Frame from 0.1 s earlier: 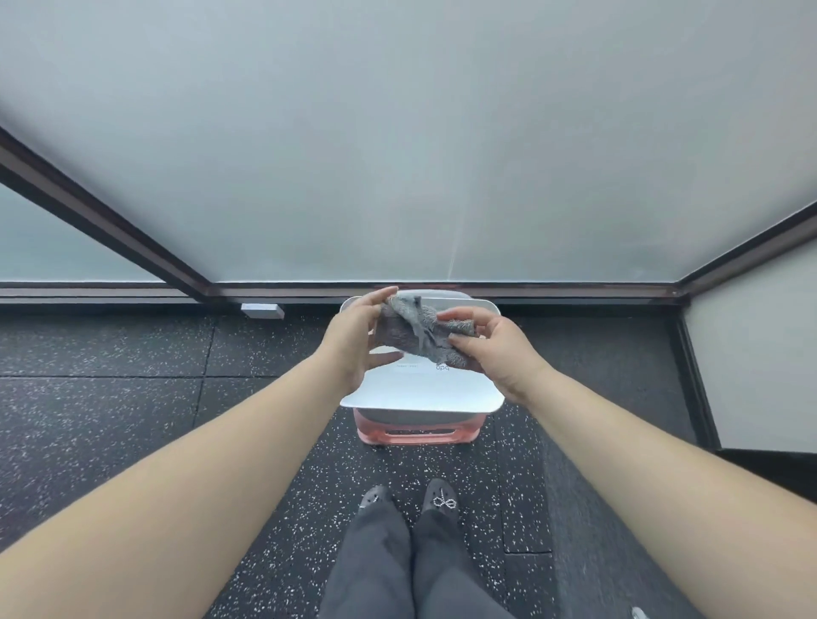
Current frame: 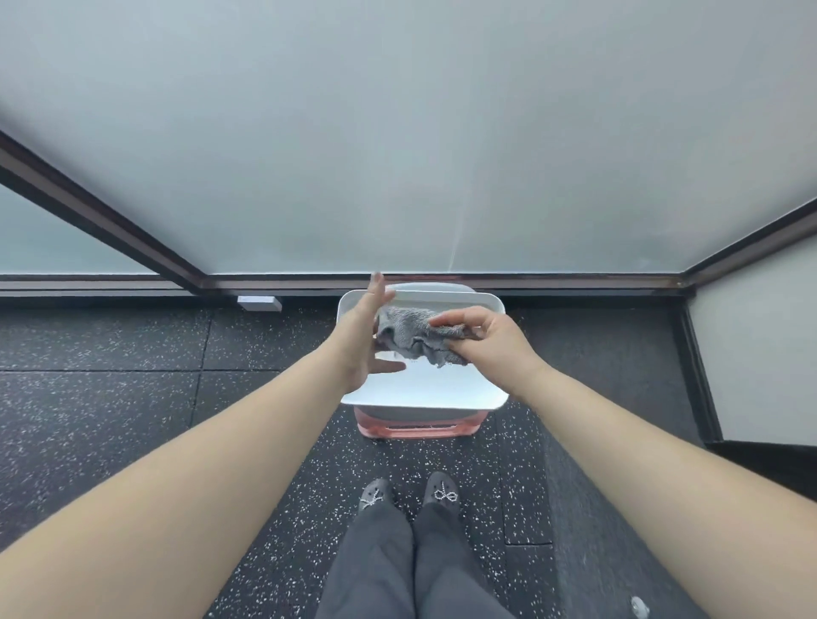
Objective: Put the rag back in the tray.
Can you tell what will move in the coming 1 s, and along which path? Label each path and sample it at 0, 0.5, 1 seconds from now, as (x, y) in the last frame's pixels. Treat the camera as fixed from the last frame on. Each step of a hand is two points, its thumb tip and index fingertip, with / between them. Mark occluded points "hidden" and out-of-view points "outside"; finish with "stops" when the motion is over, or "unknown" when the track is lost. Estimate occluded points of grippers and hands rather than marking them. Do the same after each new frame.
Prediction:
gray rag: (420, 334) (422, 344) (423, 355)
left hand: (392, 278)/(404, 295) (399, 328)/(392, 314) (413, 341)/(421, 321)
right hand: (447, 341)/(430, 324) (440, 353)/(447, 346) (426, 383)/(420, 360)

